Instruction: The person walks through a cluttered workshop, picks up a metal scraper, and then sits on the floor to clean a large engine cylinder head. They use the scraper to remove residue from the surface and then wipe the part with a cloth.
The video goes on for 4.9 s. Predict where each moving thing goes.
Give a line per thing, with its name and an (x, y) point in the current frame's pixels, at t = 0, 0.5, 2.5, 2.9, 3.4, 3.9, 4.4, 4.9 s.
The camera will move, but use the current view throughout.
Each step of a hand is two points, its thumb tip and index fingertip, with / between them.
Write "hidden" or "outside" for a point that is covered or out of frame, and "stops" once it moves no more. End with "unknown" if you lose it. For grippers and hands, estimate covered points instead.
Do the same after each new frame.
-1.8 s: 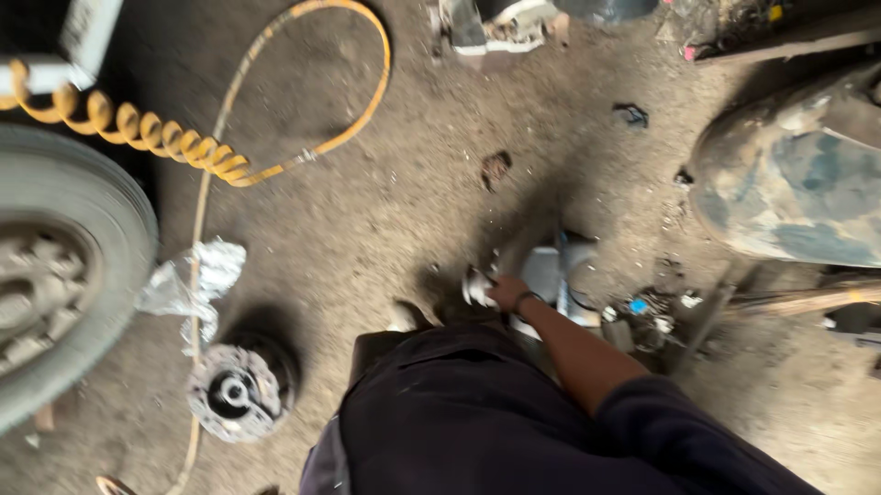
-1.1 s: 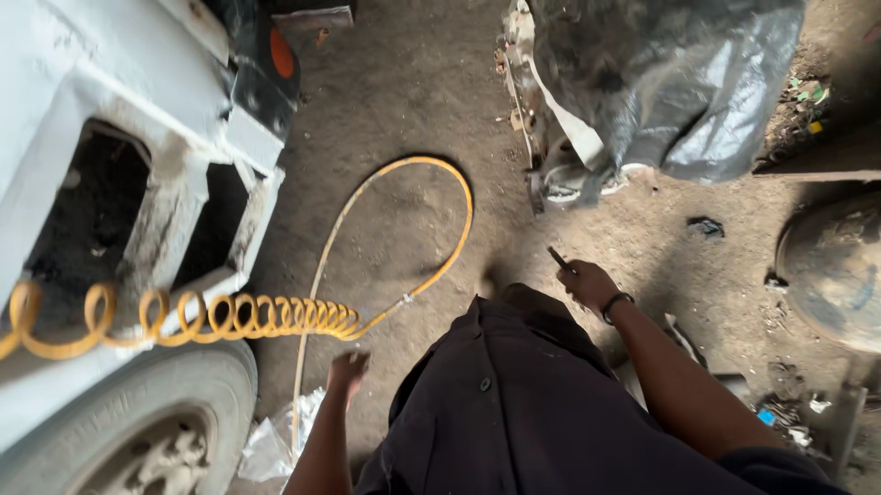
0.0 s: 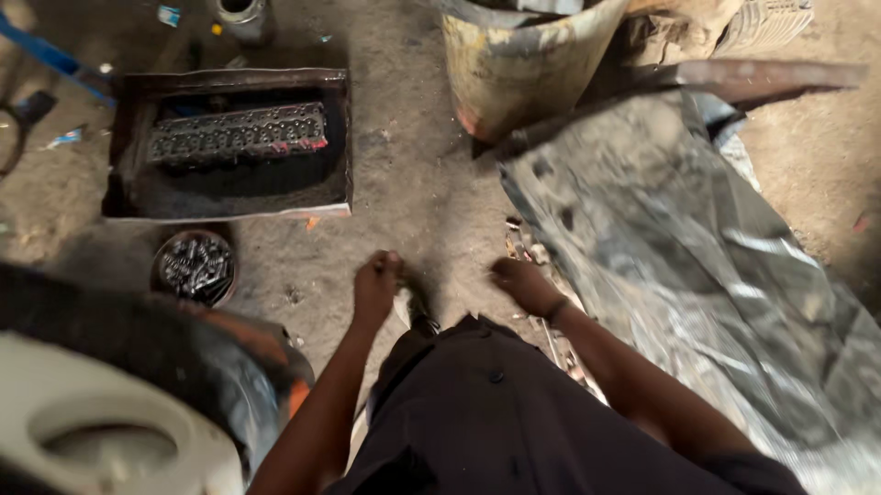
thin metal scraper rod: (511, 297) (465, 146) hidden outside outside hidden hidden hidden
small flat metal wrench: hidden (291, 209) outside outside outside outside outside outside
left hand: (392, 251)/(401, 262) (307, 158)/(306, 175) outside outside outside outside outside outside
right hand: (493, 278)/(493, 269) (457, 146)/(460, 147) outside outside outside outside outside outside

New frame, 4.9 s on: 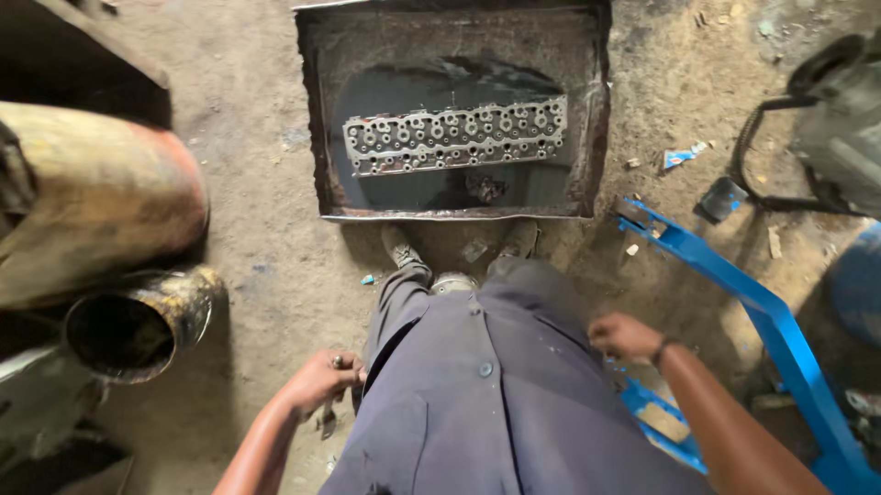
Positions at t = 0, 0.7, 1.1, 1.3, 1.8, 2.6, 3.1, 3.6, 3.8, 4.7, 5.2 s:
small flat metal wrench: (328, 412) (377, 188) (430, 189) (446, 189) (482, 190) (479, 187) (482, 182) (489, 179) stops
left hand: (361, 378)/(361, 382) (382, 183)/(383, 170) (432, 134)/(433, 139) (441, 119)/(439, 118) (436, 157)/(444, 163) (432, 146)/(427, 151) (415, 162)/(412, 175) (420, 159)/(427, 159) (420, 158)/(427, 157) (428, 163)/(426, 162) (427, 166)/(425, 164)
right hand: (593, 345)/(591, 346) (454, 211)/(460, 195) (427, 161)/(428, 158) (440, 148)/(440, 151) (498, 157)/(497, 156) (493, 164)/(492, 167) (499, 163)/(497, 163) (510, 163)/(503, 160) (512, 160)/(504, 157) (500, 153)/(498, 154) (497, 154)/(496, 154)

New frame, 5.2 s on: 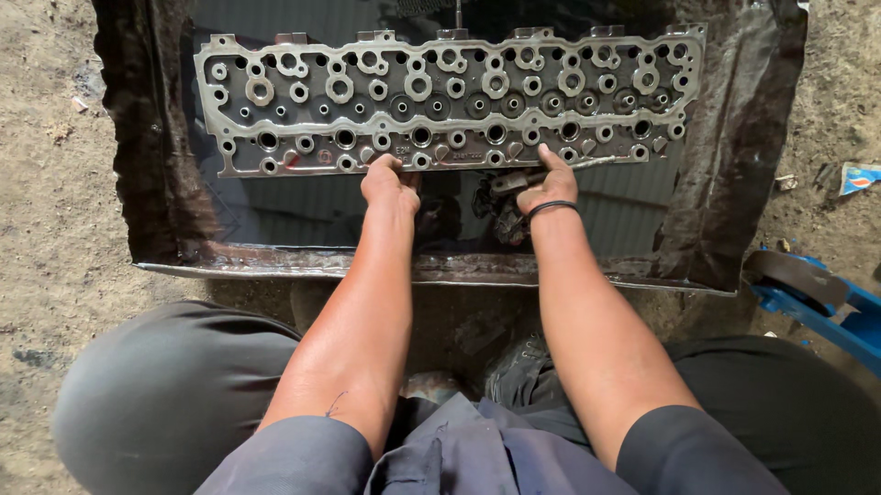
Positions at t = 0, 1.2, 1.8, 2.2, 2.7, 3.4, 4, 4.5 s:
engine cylinder head: (449, 103) (448, 134) (448, 105) (449, 83) (462, 79) (478, 88) (465, 78) (469, 81)
thin metal scraper rod: (585, 164) (567, 204) (563, 186) (585, 134) (622, 73) (614, 70) (613, 72) (614, 84)
small flat metal wrench: (513, 183) (501, 218) (526, 199) (544, 161) (555, 135) (555, 129) (559, 138) (547, 156)
left hand: (398, 159)/(392, 155) (389, 181)/(385, 175) (360, 93)/(371, 102) (340, 7)/(367, 11) outside/(353, 14) (449, 48)/(417, 3) (462, 88)/(458, 30) (463, 84)/(459, 30)
right hand: (544, 143)/(540, 143) (532, 186)/(529, 185) (568, 160)/(564, 167) (597, 99)/(588, 110) (605, 71)/(594, 82) (610, 61)/(594, 77) (607, 67)/(593, 85) (606, 81)/(579, 101)

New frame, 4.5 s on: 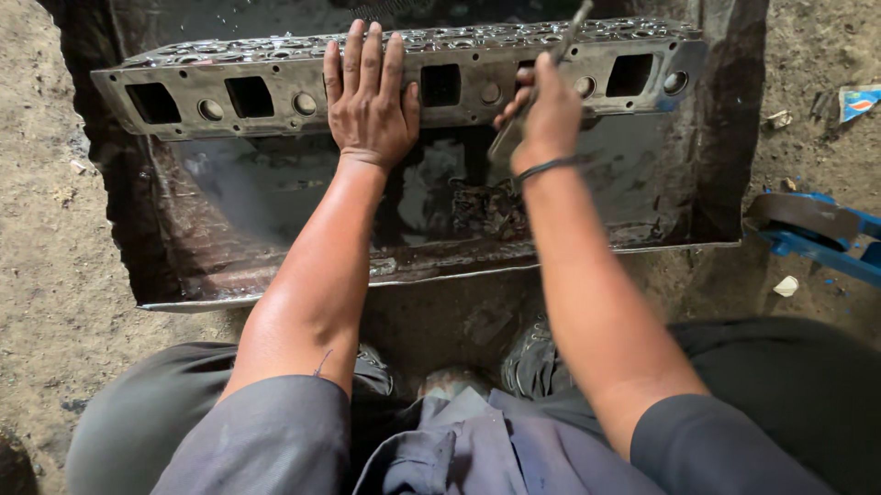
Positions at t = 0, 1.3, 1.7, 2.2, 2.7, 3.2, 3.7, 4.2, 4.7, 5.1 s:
thin metal scraper rod: (559, 55) hidden hidden hidden (484, 144) (480, 142) (485, 143) (494, 145) (470, 144) (479, 146)
right hand: (549, 54)/(529, 78) (437, 138)/(436, 135) (434, 137)/(430, 128) (452, 148)/(452, 144) (474, 152)/(476, 167) (470, 149)/(470, 162) (472, 152)/(472, 170) (483, 155)/(482, 165) (458, 150)/(458, 168) (469, 158)/(473, 169)

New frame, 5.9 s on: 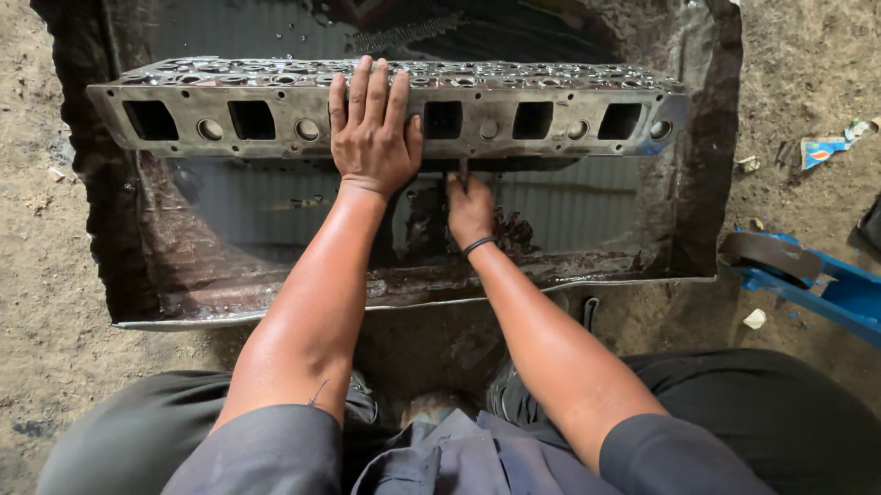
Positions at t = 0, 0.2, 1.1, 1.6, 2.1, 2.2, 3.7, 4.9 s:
thin metal scraper rod: (464, 173) (463, 173) (460, 173) (461, 146) (460, 157) (460, 157) (460, 157) (467, 199)
right hand: (451, 174)/(455, 186) (447, 166)/(447, 177) (444, 184)/(444, 193) (445, 164)/(443, 154) (462, 169)/(464, 162) (488, 159)/(486, 162) (529, 98)/(524, 102) (460, 224)/(462, 223)

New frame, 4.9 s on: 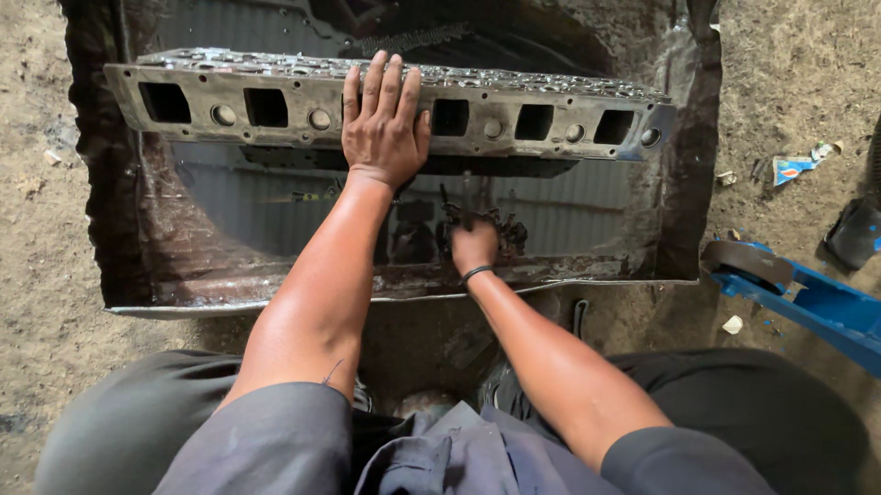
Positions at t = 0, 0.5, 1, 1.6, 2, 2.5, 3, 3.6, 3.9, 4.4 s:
engine cylinder head: (407, 106) (408, 104) (407, 108) (417, 113) (417, 122) (422, 146) (422, 152) (417, 150) (415, 158) (411, 132)
thin metal scraper rod: (468, 197) (576, 106) (567, 114) (571, 111) (570, 132) (518, 193) (516, 208) (580, 221) (569, 215) (572, 169)
small flat metal wrench: hidden hidden (514, 157) (518, 148) (520, 153) (496, 198) (488, 214) hidden hidden hidden
left hand: (425, 112)/(414, 65) (426, 110)/(414, 65) (427, 112)/(415, 67) (359, 79)/(369, 84) (351, 72)/(354, 78) (358, 156)/(364, 147) (369, 180)/(369, 181) (356, 188)/(364, 195) (357, 193)/(365, 202) (353, 171)/(360, 178)
right hand: (459, 222)/(460, 222) (549, 99)/(533, 117) (547, 98)/(532, 107) (551, 86)/(530, 93) (561, 105)/(543, 121) (518, 175)/(513, 178) (506, 197)/(503, 204) (557, 202)/(543, 218) (549, 203)/(542, 217) (554, 164)/(547, 179)

